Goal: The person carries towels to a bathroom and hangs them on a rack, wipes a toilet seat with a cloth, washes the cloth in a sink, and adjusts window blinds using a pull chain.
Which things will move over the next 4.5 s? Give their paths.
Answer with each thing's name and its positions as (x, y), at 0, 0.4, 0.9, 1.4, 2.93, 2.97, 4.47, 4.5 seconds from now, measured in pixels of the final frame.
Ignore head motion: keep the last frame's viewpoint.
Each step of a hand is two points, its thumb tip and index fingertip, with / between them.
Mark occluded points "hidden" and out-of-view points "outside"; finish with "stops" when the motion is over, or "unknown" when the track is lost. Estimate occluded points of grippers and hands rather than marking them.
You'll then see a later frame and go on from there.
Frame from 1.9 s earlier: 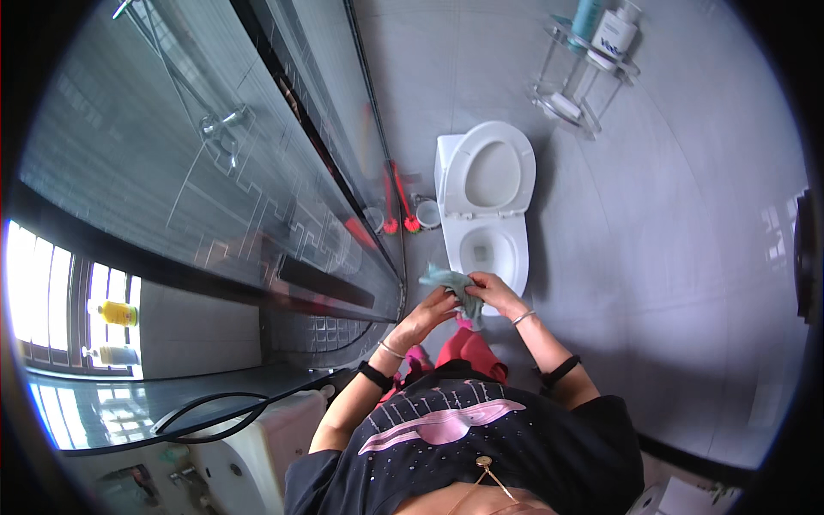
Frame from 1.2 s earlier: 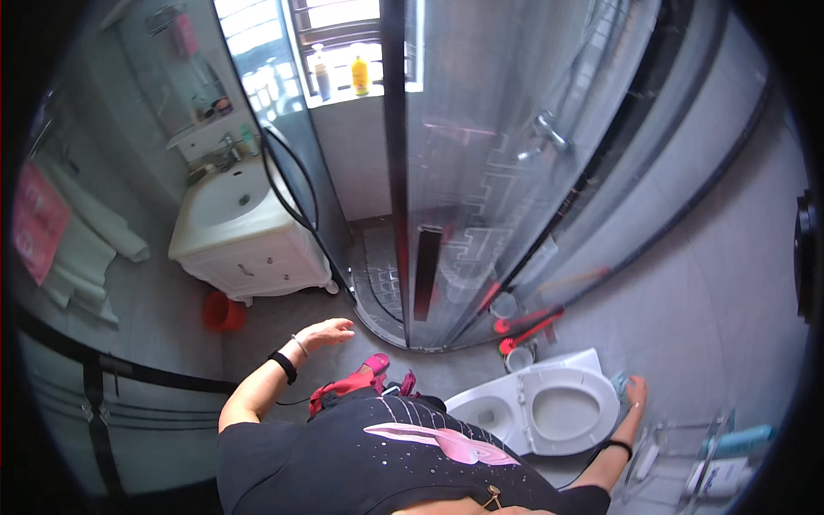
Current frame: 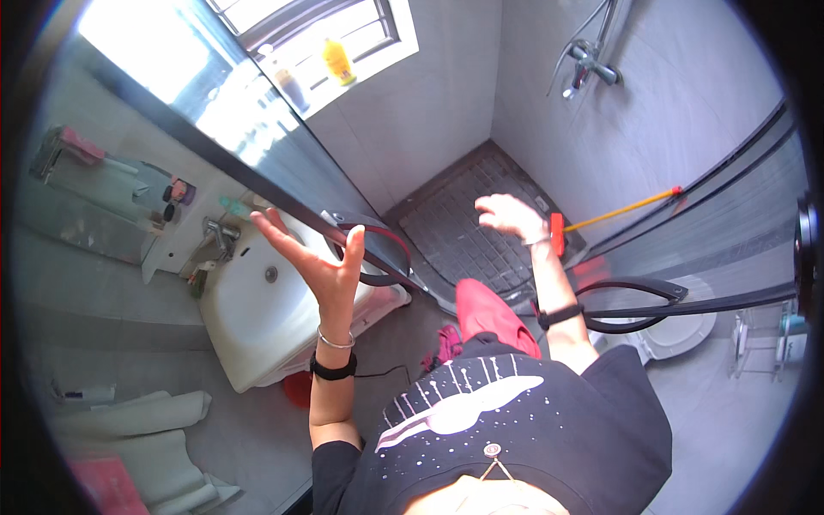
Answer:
dark-framed window sash: (270, 10) (270, 10) (270, 10) (146, 17) hidden hidden hidden hidden
left hand: (359, 228)/(258, 218) (375, 300)/(252, 318) outside outside outside outside outside outside
right hand: (483, 220)/(481, 207) (414, 139)/(400, 126) (127, 58)/(117, 68) unknown

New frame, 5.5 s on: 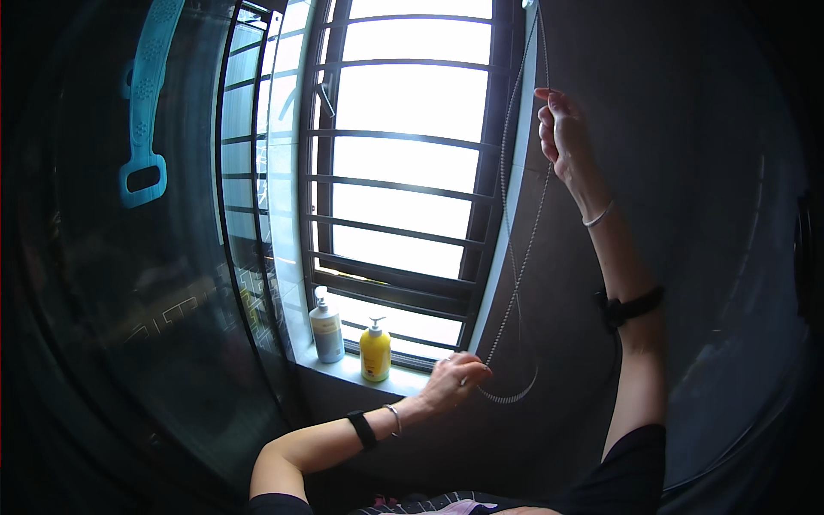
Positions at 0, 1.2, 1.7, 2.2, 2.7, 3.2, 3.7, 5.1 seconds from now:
beaded blind pull chain: (530, 245) (490, 238) (460, 249) (454, 217) (494, 246) (470, 242) (516, 257) (494, 280)
striped roller blind: hidden hidden (429, 12) (393, 19) (403, 40) (385, 50) (405, 95) (403, 181)
left hand: (483, 377)/(488, 370) (454, 357)/(455, 357) (410, 349)/(432, 354) (457, 131)/(460, 134) (435, 409)/(446, 407) (421, 125)/(452, 142) (457, 408)/(466, 405) (437, 408)/(447, 395)
right hand: (555, 95)/(540, 94) (515, 79)/(509, 82) (466, 202)/(448, 208) (431, 318)/(426, 314) (526, 23)/(517, 29) (422, 361)/(412, 372) (548, 78)/(521, 81) (538, 102)/(536, 118)

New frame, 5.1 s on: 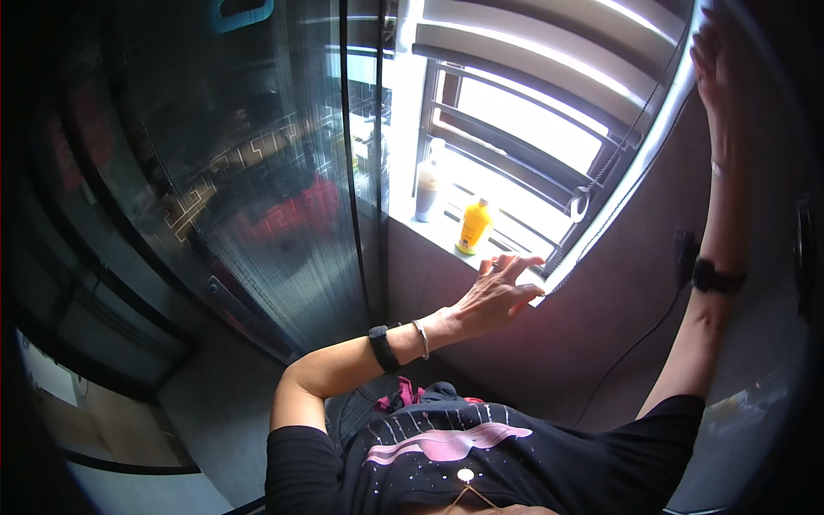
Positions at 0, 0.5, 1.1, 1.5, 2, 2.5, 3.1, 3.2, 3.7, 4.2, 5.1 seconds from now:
beaded blind pull chain: (631, 193) (630, 165) (630, 166) (618, 175) (584, 203) hidden hidden hidden hidden hidden hidden
striped roller blind: (547, 54) (549, 49) (543, 59) (550, 80) (493, 123) (493, 123) (493, 123) (493, 123) hidden hidden hidden
left hand: (524, 303)/(541, 293) (618, 173)/(622, 149) (542, 274)/(549, 268) (511, 298)/(516, 295) (498, 301)/(511, 279) (339, 423)/(311, 415) (300, 479)/(280, 478) (295, 477)/(276, 477) (258, 464)/(251, 464) (178, 422)/(173, 425) (107, 419)/(105, 421)
right hand: (715, 40)/(710, 54) (563, 242)/(558, 234) (636, 203)/(636, 173) (631, 159)/(620, 145) (601, 190)/(597, 183) (470, 270)/(465, 256) (223, 408)/(211, 412) (212, 410)/(199, 413) (128, 340)/(120, 335) (129, 289)/(123, 284) (51, 360)/(48, 361)

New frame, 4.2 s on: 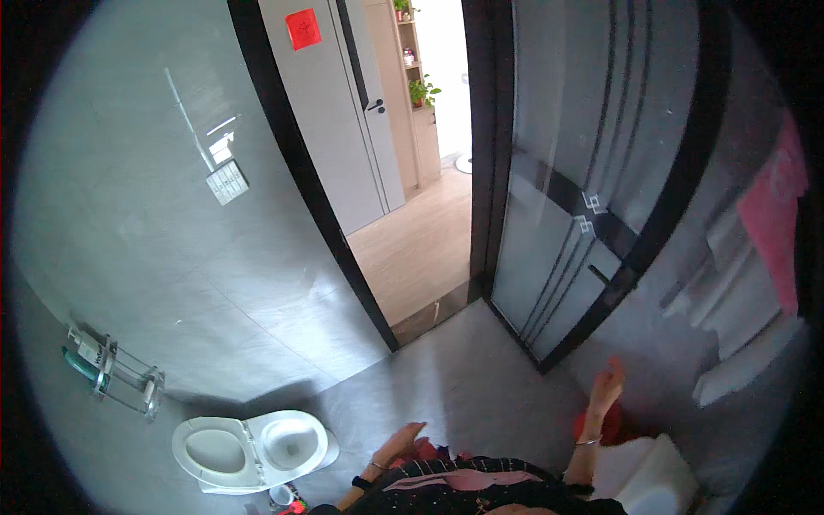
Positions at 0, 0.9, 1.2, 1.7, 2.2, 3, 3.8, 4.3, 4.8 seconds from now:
left hand: (425, 441)/(423, 425) (426, 265)/(423, 257) (401, 243)/(395, 238) (358, 231)/(353, 233) (311, 232)/(306, 233) (274, 288)/(275, 290) (218, 238)/(220, 241) (211, 222)/(211, 225) (219, 190)/(220, 192)
right hand: (604, 370)/(610, 356) (467, 162)/(463, 156) (428, 137)/(424, 133) (333, 140)/(324, 135) (289, 165)/(282, 164) (223, 164)/(219, 162) (239, 142)/(237, 137) (231, 129)/(229, 126) (252, 119)/(252, 116)

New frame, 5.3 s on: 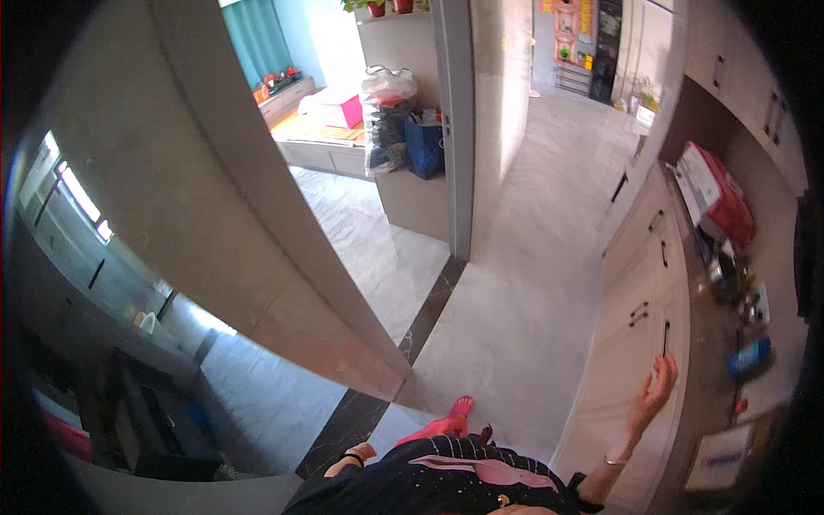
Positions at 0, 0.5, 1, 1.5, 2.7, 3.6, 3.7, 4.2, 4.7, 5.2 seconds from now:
left hand: (376, 456)/(370, 455) (454, 314)/(454, 310) (441, 305)/(438, 306) (465, 252)/(463, 254) (539, 399)/(533, 404) (307, 504)/(292, 502) (291, 507)/(275, 504) (111, 460)/(97, 465) (76, 432)/(72, 436) unknown
right hand: (651, 377)/(659, 356) (663, 287)/(674, 278) (618, 186)/(615, 178) (602, 135)/(599, 131) (429, 239)/(423, 245) (216, 450)/(199, 453) (202, 456)/(185, 458) (93, 446)/(79, 426) unknown

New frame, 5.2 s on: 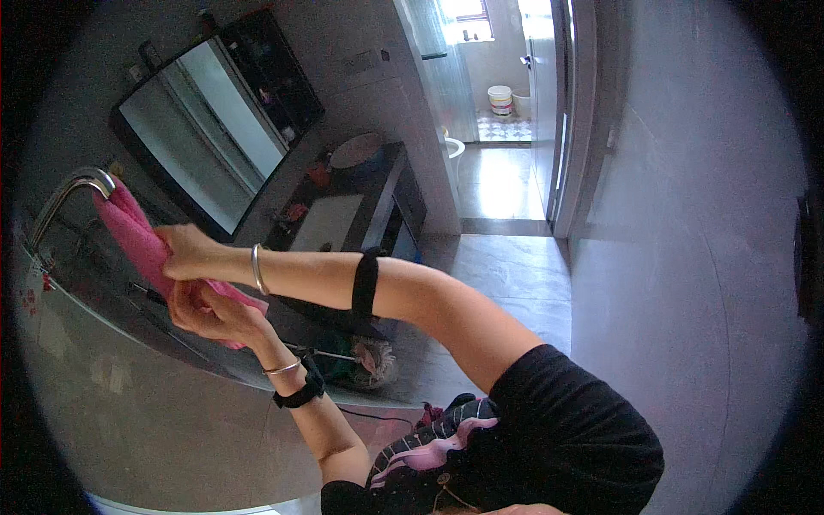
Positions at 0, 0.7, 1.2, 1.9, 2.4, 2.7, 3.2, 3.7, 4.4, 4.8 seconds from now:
pink towel: (154, 251) (200, 278) (209, 244) (192, 237) (239, 205) hidden hidden hidden hidden hidden
left hand: (196, 285)/(172, 291) (224, 293)/(182, 287) (214, 232)/(171, 234) (186, 268)/(171, 253) (431, 376)/(432, 351) (484, 482)/(506, 467) outside outside (717, 448)/(719, 437) (705, 387)/(700, 378)
right hand: (164, 273)/(150, 244) (178, 244)/(176, 229) (197, 268)/(188, 277) (241, 309)/(234, 281) (489, 468)/(500, 450) outside outside unknown

